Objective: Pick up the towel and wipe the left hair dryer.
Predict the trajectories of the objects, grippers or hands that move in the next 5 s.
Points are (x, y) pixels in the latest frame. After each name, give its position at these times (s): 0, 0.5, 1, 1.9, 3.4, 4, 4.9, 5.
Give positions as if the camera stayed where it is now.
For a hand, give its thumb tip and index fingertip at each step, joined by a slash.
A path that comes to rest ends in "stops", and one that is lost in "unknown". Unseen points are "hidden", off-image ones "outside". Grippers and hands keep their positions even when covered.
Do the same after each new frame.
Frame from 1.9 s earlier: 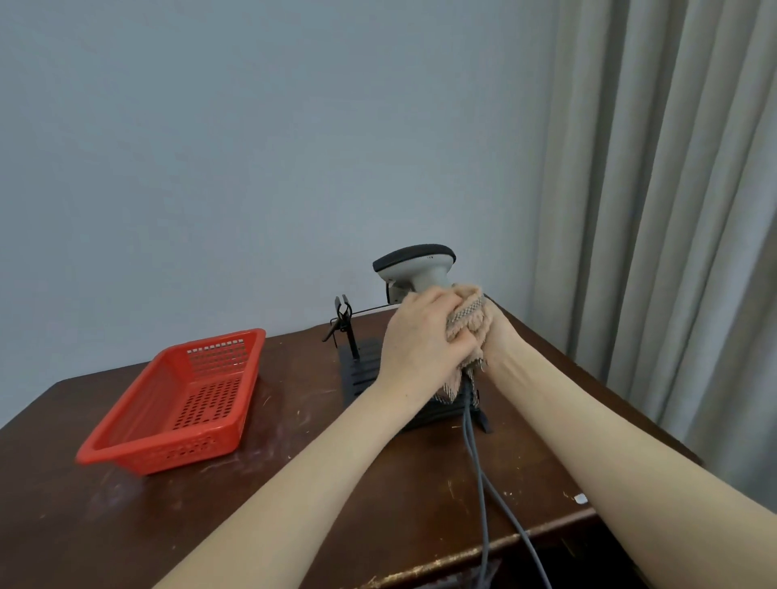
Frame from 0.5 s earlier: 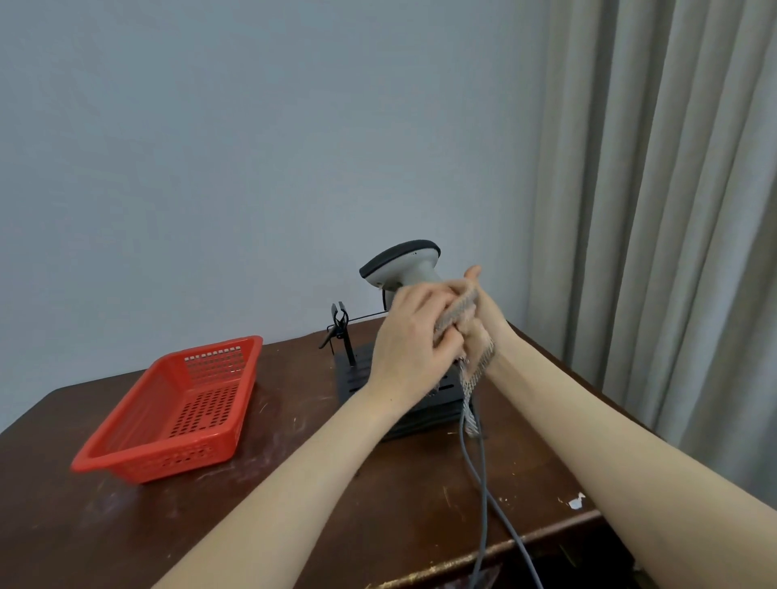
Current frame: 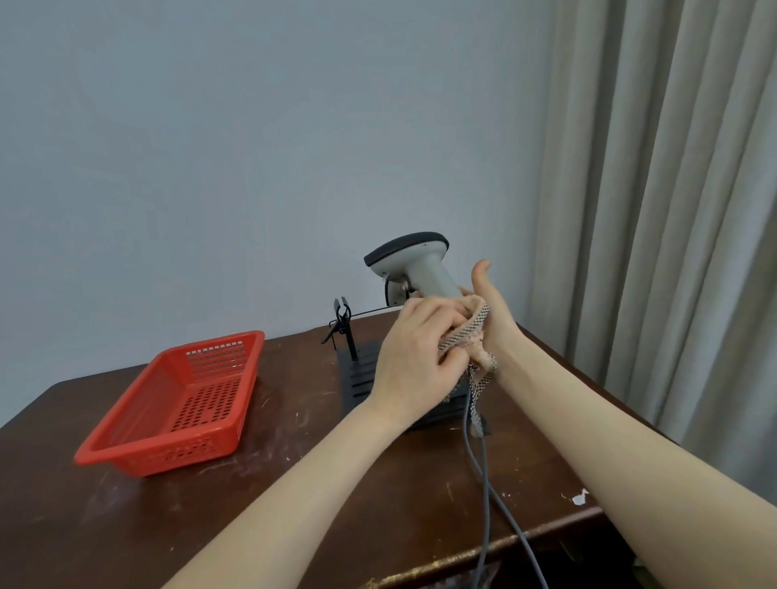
gray and black corded hair dryer (scanner-shaped): (429, 277) (435, 273) (421, 277) (423, 248) (467, 262) (468, 250) (462, 287) (471, 258)
peach towel with checkered trim: (471, 335) (455, 331) (454, 328) (419, 299) (462, 276) (460, 301) (462, 351) (456, 342)
left hand: (456, 344)/(462, 333) (430, 337)/(445, 304) (433, 320)/(455, 288) (403, 265)/(415, 265) (464, 301)/(460, 266) (472, 313)/(465, 268) (471, 338)/(485, 320) (468, 312)/(472, 279)
right hand: (479, 258)/(426, 292) (467, 255)/(423, 286) (460, 260)/(410, 294) (440, 268)/(421, 263) (465, 250)/(434, 260) (478, 233)/(428, 251) (475, 254)/(423, 287) (472, 250)/(418, 274)

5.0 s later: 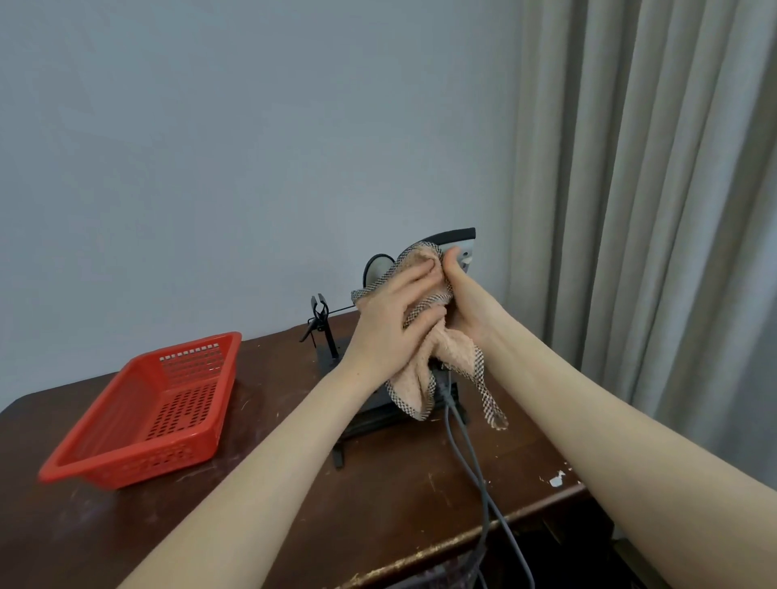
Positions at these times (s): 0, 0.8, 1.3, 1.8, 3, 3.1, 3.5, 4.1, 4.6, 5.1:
gray and black corded hair dryer (scanner-shaped): (444, 250) (433, 287) (441, 273) (432, 278) (435, 291) (430, 293) (428, 296) (425, 273) (424, 295) (408, 281)
peach towel with checkered trim: (432, 335) (383, 262) (447, 312) (449, 330) (362, 347) (336, 307) (413, 299) (433, 319) (420, 358) (398, 328)
left hand: (443, 305)/(446, 272) (378, 252)/(358, 237) (424, 335)/(446, 297) (435, 334)/(450, 319) (333, 300)/(347, 307) (306, 284)/(317, 284) (401, 295)/(416, 295) (423, 316)/(427, 293) (417, 350)/(420, 333) (425, 333)/(407, 297)
right hand: (445, 243)/(393, 268) (451, 246)/(402, 273) (461, 232)/(403, 286) (450, 253)/(413, 274) (460, 250)/(411, 283) (447, 259)/(405, 290) (426, 270)/(392, 282) (427, 264)/(398, 287) (427, 276)/(400, 299) (408, 279)/(387, 288)

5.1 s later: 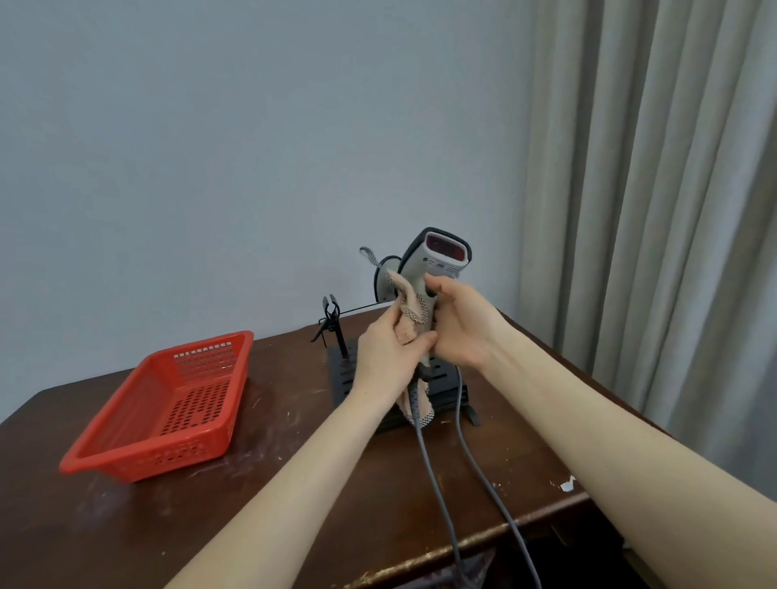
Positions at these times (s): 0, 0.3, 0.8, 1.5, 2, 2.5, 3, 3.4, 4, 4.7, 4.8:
gray and black corded hair dryer (scanner-shaped): (421, 282) (423, 285) (436, 283) (423, 296) (425, 300) (424, 294) (423, 296) (428, 296) (447, 291) (430, 326) (416, 338)
peach towel with checkered trim: (410, 328) (440, 391) (370, 309) (422, 268) (417, 272) (413, 315) (411, 353) (441, 353) (396, 386) (420, 451) (420, 451)
left hand: (437, 333)/(420, 298) (422, 318)/(416, 330) (369, 267)/(367, 271) (411, 291)/(414, 259) (413, 280)/(420, 258) (403, 306)/(418, 311) (393, 330)/(388, 343) (422, 354)/(417, 370) (380, 345)/(393, 358) (411, 335)/(428, 335) (424, 323)/(429, 338)
right hand: (421, 280)/(399, 288) (421, 276)/(400, 298) (440, 272)/(413, 296) (414, 281)/(399, 276) (410, 281)/(395, 280) (435, 270)/(396, 294) (444, 268)/(395, 295) (446, 266)/(403, 296) (458, 259)/(416, 282) (432, 301)/(408, 325) (413, 325)/(396, 329)

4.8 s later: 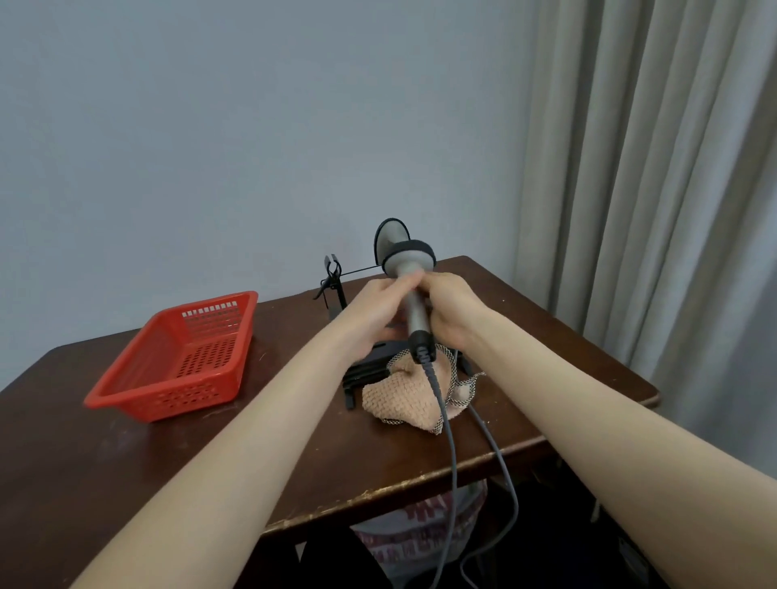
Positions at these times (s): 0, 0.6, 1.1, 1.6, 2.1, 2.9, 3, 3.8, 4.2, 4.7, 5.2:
gray and black corded hair dryer (scanner-shaped): (413, 289) (361, 306) (370, 298) (377, 300) (376, 306) (373, 300) (375, 301) (380, 304) stops
peach towel with checkered trim: (415, 391) (419, 394) (440, 334) (439, 328) (447, 330) (419, 319) (420, 322) (429, 320) (425, 314) (428, 320) (424, 320)
left hand: (420, 274)/(425, 289) (383, 295)/(385, 302) (389, 291)/(390, 304) (395, 293)/(398, 307) (392, 297)/(396, 312) (359, 278)/(394, 308) (361, 280)/(396, 311) (369, 281)/(404, 309) (381, 281)/(412, 319) stops
right hand: (410, 278)/(393, 283) (407, 378)/(431, 358) (430, 291)/(434, 299) (443, 284)/(433, 292) (453, 277)/(443, 290) (400, 253)/(409, 258) (403, 249)/(413, 255) (409, 251)/(407, 258) (398, 242)/(414, 259) (405, 265)/(408, 262) (409, 246)/(408, 267)

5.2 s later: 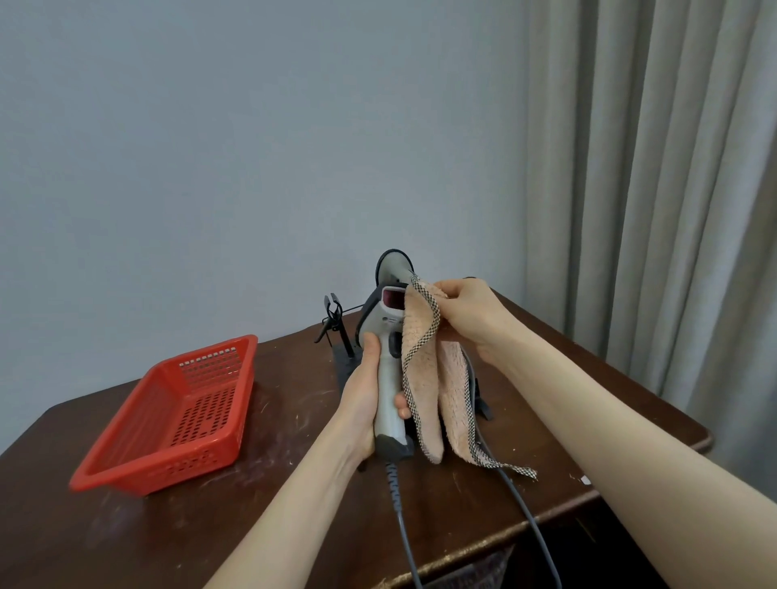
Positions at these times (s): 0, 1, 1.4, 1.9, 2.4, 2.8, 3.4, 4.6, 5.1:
gray and black corded hair dryer (scanner-shaped): (387, 351) (389, 374) (387, 350) (387, 350) (391, 349) (387, 339) (381, 353) (381, 343) (385, 341)
peach towel with checkered trim: (435, 374) (419, 357) (429, 364) (437, 369) (439, 356) (443, 367) (428, 373) (436, 375) (445, 374)
left hand: (379, 330)/(418, 366) (385, 343)/(410, 369) (378, 328)/(418, 358) (373, 330)/(412, 367) (379, 329)/(417, 367) (367, 319)/(408, 352) stops
right hand: (412, 287)/(413, 307) (374, 283)/(395, 288) (393, 282)/(389, 281) (412, 281)/(407, 287) (401, 258)/(399, 282) (416, 281)/(411, 294) (395, 295)/(390, 287) (391, 313)/(396, 282) (412, 306)/(417, 278)

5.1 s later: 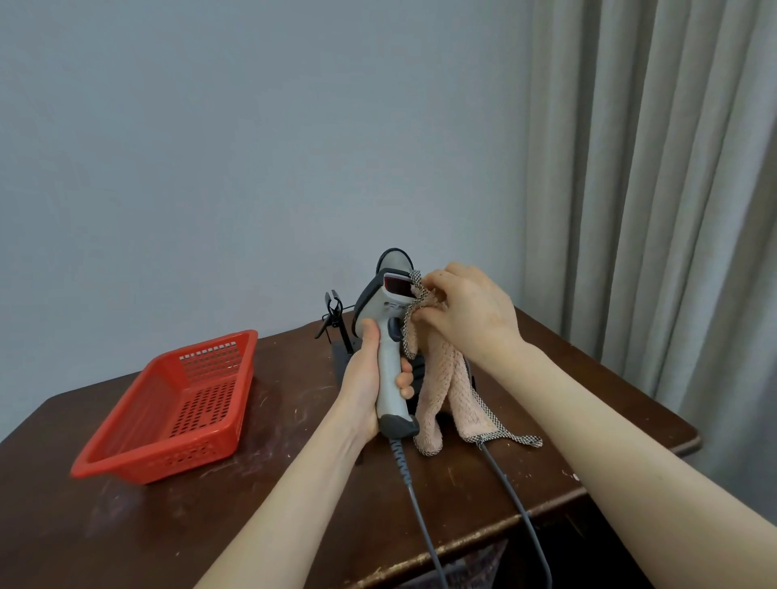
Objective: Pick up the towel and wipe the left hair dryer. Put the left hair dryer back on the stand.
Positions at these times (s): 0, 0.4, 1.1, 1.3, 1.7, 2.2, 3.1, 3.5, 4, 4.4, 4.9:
gray and black corded hair dryer (scanner-shaped): (386, 336) (384, 339) (391, 342) (385, 340) (380, 340) (347, 327) (327, 298) (344, 298) (342, 241) (333, 242) (327, 267)
peach towel with checkered trim: (444, 369) (439, 371) (442, 365) (442, 374) (441, 369) (435, 334) (431, 466) (425, 465) stops
left hand: (375, 314)/(410, 348) (375, 318)/(413, 353) (382, 312)/(413, 350) (376, 318)/(407, 360) (367, 320)/(400, 355) (334, 308)/(366, 335) (334, 284)/(343, 301) (350, 298)/(359, 301) (344, 246)/(345, 248) (333, 319)/(301, 301) (357, 331)/(331, 322)
right hand: (413, 303)/(419, 275) (401, 307)/(411, 298) (402, 274)/(412, 285) (434, 281)/(436, 284) (437, 279)/(435, 279) (434, 265)/(422, 254) (415, 473)/(404, 414) (381, 354)/(395, 360) (334, 279)/(333, 280) (341, 264)/(343, 273) (339, 285)/(346, 291)

